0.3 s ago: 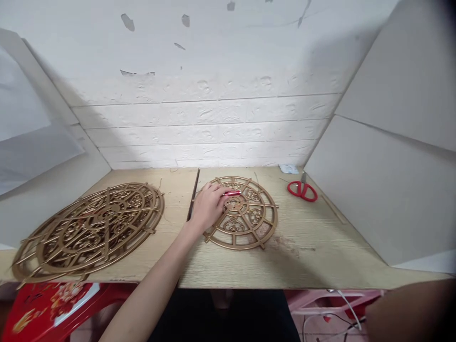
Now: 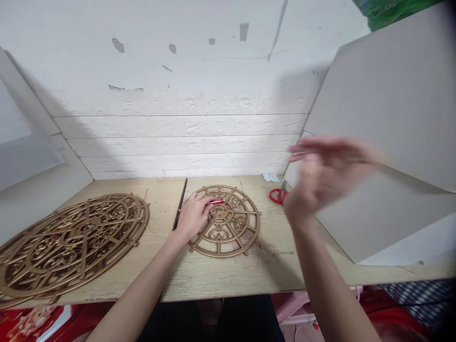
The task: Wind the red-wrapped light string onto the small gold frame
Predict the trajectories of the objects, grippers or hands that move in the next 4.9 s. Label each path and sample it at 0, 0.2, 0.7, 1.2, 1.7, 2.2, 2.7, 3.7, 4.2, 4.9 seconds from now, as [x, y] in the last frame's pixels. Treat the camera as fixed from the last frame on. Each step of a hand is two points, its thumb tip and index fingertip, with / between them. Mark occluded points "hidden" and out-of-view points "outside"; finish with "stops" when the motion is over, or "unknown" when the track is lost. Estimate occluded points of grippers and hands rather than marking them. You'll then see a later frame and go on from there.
red-wrapped battery stick: [216, 201] [214, 201] [216, 202] [206, 197] [208, 202] [211, 199] [213, 204] [216, 218] [217, 219] [198, 202]
thin copper light-string wire: hidden hidden [242, 189] [255, 180] [259, 183] [236, 189] [224, 198] [224, 203] [225, 202] [230, 215]
left hand: [212, 204]/[217, 200] [211, 203]/[216, 198] [215, 204]/[220, 199] [209, 194]/[212, 192] [214, 196]/[217, 198] [218, 202]/[217, 199] [213, 198]/[216, 201] [224, 209]/[226, 201] [223, 209]/[222, 202] [193, 186]/[187, 186]
right hand: [294, 158]/[303, 140] [251, 182]/[251, 177] [242, 192]/[245, 195] [251, 182]/[249, 183] [262, 179]/[261, 177] [238, 191]/[236, 189] [227, 200]/[223, 199] [226, 204]/[226, 205] [228, 203]/[227, 202] [229, 219]/[235, 217]

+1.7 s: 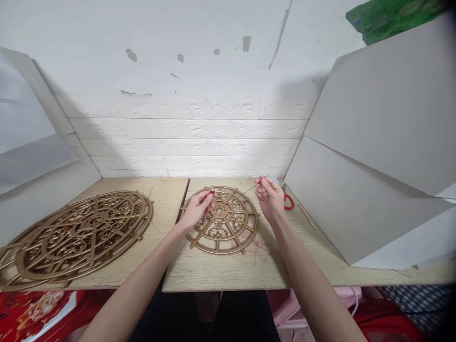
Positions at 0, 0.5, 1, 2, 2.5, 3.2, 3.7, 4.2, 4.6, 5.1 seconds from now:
red-wrapped battery stick: [209, 200] [212, 198] [214, 203] [217, 215] [217, 217] [200, 200] [198, 199] [198, 200] [197, 200] [200, 203]
thin copper light-string wire: [258, 183] [236, 189] [225, 197] [224, 201] [225, 200] [230, 214] [235, 215] [237, 206] [252, 187] [252, 191]
left hand: [215, 194]/[218, 197] [219, 200]/[218, 198] [215, 197]/[217, 200] [224, 207]/[227, 199] [223, 207]/[222, 201] [195, 185]/[190, 185] [192, 185]/[188, 185] [191, 186]/[186, 187] [191, 187]/[186, 187] [194, 188]/[189, 189]
right hand: [261, 180]/[261, 178] [238, 191]/[236, 189] [227, 199]/[224, 199] [225, 203]/[226, 204] [228, 201]/[227, 201] [229, 217]/[235, 216] [236, 218]/[237, 220] [238, 204]/[237, 204] [261, 186]/[258, 182] [254, 188]/[253, 182]

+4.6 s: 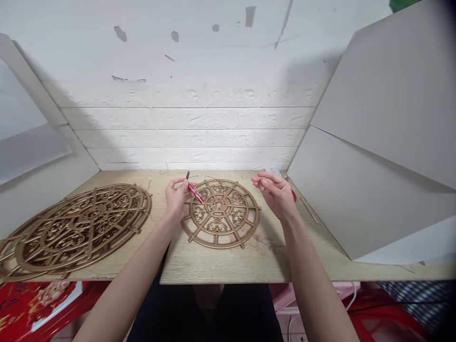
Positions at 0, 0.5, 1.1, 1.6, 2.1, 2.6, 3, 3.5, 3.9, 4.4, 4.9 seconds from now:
red-wrapped battery stick: [196, 194] [199, 197] [204, 197] [209, 198] [211, 198] [211, 197] [204, 198] [205, 199] [206, 200] [202, 201] [204, 203]
thin copper light-string wire: [253, 181] [252, 185] [218, 204] [216, 205] [216, 203] [217, 203] [238, 184] [240, 187] [241, 189] [242, 191] [254, 181]
left hand: [189, 180]/[184, 180] [192, 181]/[187, 182] [199, 187]/[196, 187] [202, 188]/[200, 190] [204, 189]/[201, 190] [205, 188]/[201, 189] [201, 185]/[198, 186] [205, 184]/[195, 175] [209, 185]/[205, 184] [210, 186]/[212, 184] [211, 187]/[213, 185]
right hand: [262, 180]/[259, 175] [255, 182]/[254, 175] [220, 205]/[219, 204] [215, 206]/[217, 208] [217, 205]/[212, 198] [218, 206]/[212, 198] [242, 184]/[239, 181] [269, 182]/[270, 177] [249, 183]/[248, 186] [243, 194]/[244, 199] [256, 179]/[255, 181]

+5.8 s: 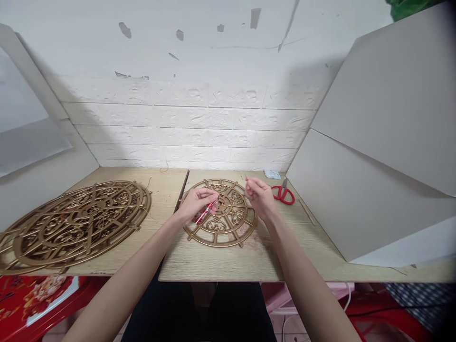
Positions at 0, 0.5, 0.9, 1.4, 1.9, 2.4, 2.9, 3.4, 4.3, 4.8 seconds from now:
red-wrapped battery stick: [206, 212] [214, 213] [215, 212] [215, 211] [213, 212] [213, 211] [213, 212] [213, 212] [214, 213] [199, 196]
thin copper light-string wire: [246, 180] [225, 191] [221, 194] [222, 193] [219, 194] [220, 193] [221, 194] [221, 194] [221, 194] [235, 185]
left hand: [220, 196]/[220, 196] [222, 199]/[223, 192] [221, 200]/[224, 190] [221, 199]/[223, 193] [220, 198]/[219, 190] [220, 198]/[220, 193] [220, 198]/[221, 192] [221, 200]/[221, 192] [222, 200]/[222, 196] [198, 179]/[197, 177]
right hand: [247, 182]/[248, 180] [228, 192]/[226, 192] [223, 195]/[222, 195] [224, 196]/[223, 193] [222, 198]/[221, 194] [222, 197]/[222, 195] [224, 196]/[223, 195] [225, 194]/[224, 194] [223, 198]/[222, 197] [236, 186]/[233, 188]

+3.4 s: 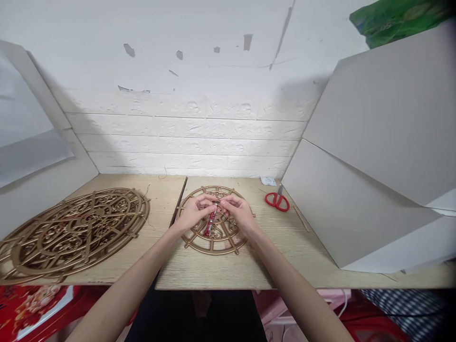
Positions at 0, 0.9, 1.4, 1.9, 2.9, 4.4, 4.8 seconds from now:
red-wrapped battery stick: [210, 219] [212, 220] [196, 204] [189, 196] [194, 197] [199, 200] [200, 199]
thin copper light-string wire: [218, 201] [218, 202] [231, 193] [213, 203] [207, 203] [207, 208] [208, 206]
left hand: [217, 207]/[218, 200] [218, 207]/[219, 203] [196, 187]/[195, 185] [182, 186]/[178, 187] [185, 190]/[183, 190] [191, 189]/[186, 193] [192, 189]/[186, 192]
right hand: [221, 202]/[221, 201] [219, 205]/[219, 205] [232, 194]/[230, 196] [212, 206]/[212, 208] [205, 205]/[207, 206] [207, 210]/[206, 212] [209, 210]/[207, 210]

